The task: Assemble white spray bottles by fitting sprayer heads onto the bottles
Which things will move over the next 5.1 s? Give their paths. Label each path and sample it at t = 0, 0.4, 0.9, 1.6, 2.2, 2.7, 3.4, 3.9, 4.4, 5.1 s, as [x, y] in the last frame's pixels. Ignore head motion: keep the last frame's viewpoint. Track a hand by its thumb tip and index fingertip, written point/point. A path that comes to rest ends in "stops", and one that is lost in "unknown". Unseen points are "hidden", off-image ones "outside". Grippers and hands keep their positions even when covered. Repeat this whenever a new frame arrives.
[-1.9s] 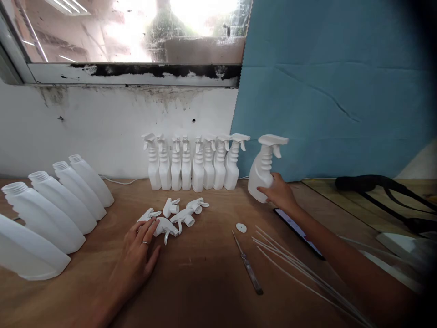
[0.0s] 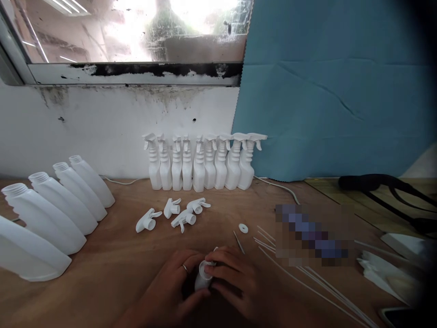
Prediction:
white plastic bottle: [27, 252] [27, 252] [27, 252] [27, 252] [27, 252] [27, 252] [27, 252] [92, 247] [128, 243] [153, 260]
white trigger sprayer head: [204, 274] [206, 274] [211, 271] [212, 270] [210, 271] [209, 272] [206, 265] [282, 240] [304, 215] [303, 217]
thin translucent dip tube: hidden hidden hidden [296, 206] [224, 211] [215, 215] [178, 222] [244, 207] [238, 234] [240, 235]
left hand: [206, 292]/[211, 262] [206, 284]/[209, 276] [196, 277]/[206, 269] [195, 276]/[208, 264] [196, 277]/[210, 255] [195, 277]/[210, 255] [197, 280]/[199, 255] unknown
right hand: [216, 282]/[205, 273] [214, 278]/[205, 275] [282, 260]/[282, 271] [252, 212]/[243, 204] [207, 250]/[211, 266] [205, 259]/[207, 268] [206, 284]/[205, 262] [276, 243]/[272, 237] [310, 216]/[298, 208] [306, 217]/[297, 214]

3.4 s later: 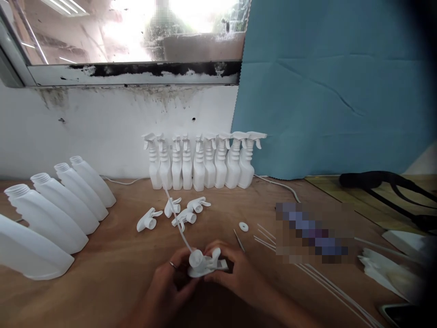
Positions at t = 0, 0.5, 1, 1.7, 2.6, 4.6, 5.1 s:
white plastic bottle: [29, 251] [91, 246] [128, 243] [154, 259] [186, 289] [205, 299] [209, 300]
white trigger sprayer head: [206, 263] [281, 239] [303, 213] [302, 215] [244, 271] [276, 280] [284, 284]
thin translucent dip tube: [178, 221] [244, 205] [237, 232] [240, 234] hidden hidden hidden
right hand: [206, 282]/[205, 260] [275, 241]/[271, 235] [309, 214]/[297, 206] [305, 215]/[296, 212] [234, 288]/[237, 264] outside/[230, 237] [225, 297]/[223, 249]

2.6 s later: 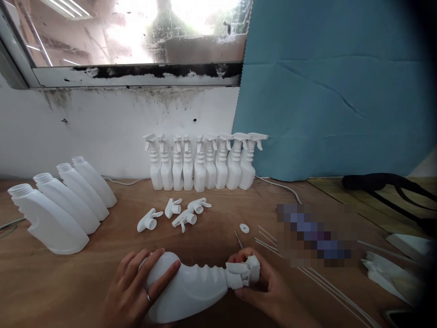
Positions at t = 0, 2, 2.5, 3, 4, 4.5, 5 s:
white plastic bottle: [186, 290] [205, 300] [209, 301] [241, 210] [252, 182] stops
white trigger sprayer head: [244, 272] [276, 281] [284, 286] [320, 176] [268, 147] stops
white trigger sprayer head: [149, 220] [149, 220] [149, 220] [149, 220] [189, 267] [193, 278] [190, 282]
small white gasket ring: hidden hidden hidden hidden [244, 226] [240, 218] [191, 280]
left hand: [171, 303]/[177, 265] [184, 327]/[183, 264] [169, 285]/[183, 271] [164, 248]/[162, 226] [188, 270]/[183, 258] [194, 287]/[196, 270] [193, 289]/[197, 279]
right hand: [234, 289]/[237, 265] outside/[231, 238] [225, 299]/[224, 250] [231, 217]/[242, 216] [248, 223]/[244, 220] [243, 220]/[237, 223] [200, 297]/[187, 288]

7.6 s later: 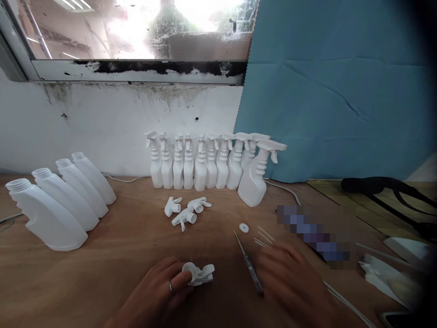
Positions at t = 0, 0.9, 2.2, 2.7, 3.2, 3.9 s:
white plastic bottle: [50, 218] [50, 218] [50, 218] [50, 218] [43, 218] [147, 239]
white trigger sprayer head: [197, 274] [195, 276] [184, 278] [208, 266] [272, 239] [295, 225]
thin translucent dip tube: hidden [311, 254] [179, 221] [153, 221] [245, 209] [237, 210]
left hand: [188, 285]/[191, 284] [186, 284]/[194, 275] [187, 286]/[191, 277] [144, 257]/[146, 240] [64, 229]/[8, 222] [135, 251]/[143, 233]

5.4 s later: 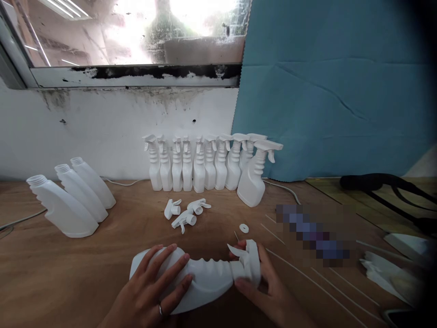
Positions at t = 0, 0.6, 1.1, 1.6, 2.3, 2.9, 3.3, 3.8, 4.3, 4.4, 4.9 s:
white plastic bottle: [188, 282] [192, 283] [203, 298] [214, 300] [237, 184] stops
white trigger sprayer head: [247, 264] [252, 261] [273, 278] [264, 241] [244, 150] stops
white trigger sprayer head: [171, 209] [171, 209] [171, 209] [171, 209] [172, 211] [188, 241] [207, 246] [211, 271] [211, 270] [211, 269] [217, 271]
small white gasket ring: hidden hidden hidden hidden hidden [244, 227] [243, 228] [213, 270] hidden hidden hidden
left hand: [172, 294]/[192, 279] [174, 295]/[193, 278] outside/[196, 285] [190, 307]/[204, 277] [174, 216]/[178, 206] [181, 246]/[184, 232] [203, 250]/[205, 238] [212, 280]/[214, 261] [213, 284]/[218, 268] [212, 282]/[218, 269] [209, 280]/[215, 270]
right hand: [237, 266]/[240, 249] [243, 266]/[236, 243] [255, 314]/[235, 257] unknown

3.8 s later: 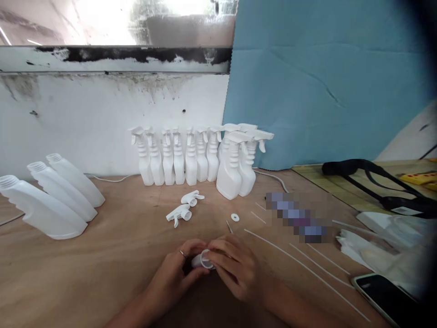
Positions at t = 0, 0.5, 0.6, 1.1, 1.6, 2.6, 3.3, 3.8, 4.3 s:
white trigger sprayer head: [204, 260] [204, 259] [204, 257] [211, 259] [210, 258] [206, 257] [203, 257] [225, 240] [264, 214]
thin translucent dip tube: [304, 266] [304, 266] [304, 266] [304, 266] [292, 256] [221, 200] [209, 208] [199, 208] [220, 200]
left hand: [206, 267]/[207, 249] [207, 271]/[211, 256] [206, 269]/[211, 256] [203, 267]/[208, 257] [202, 267]/[209, 258] [203, 269]/[211, 241] [205, 269]/[212, 250] [177, 254]/[168, 225] [103, 219]/[102, 209]
right hand: [217, 259]/[203, 255] [213, 266]/[205, 260] [212, 264]/[204, 259] [219, 256]/[207, 243] [251, 229]/[252, 237] [203, 238]/[210, 248] [202, 247]/[212, 257] [225, 250]/[232, 245] [269, 210]/[264, 208]

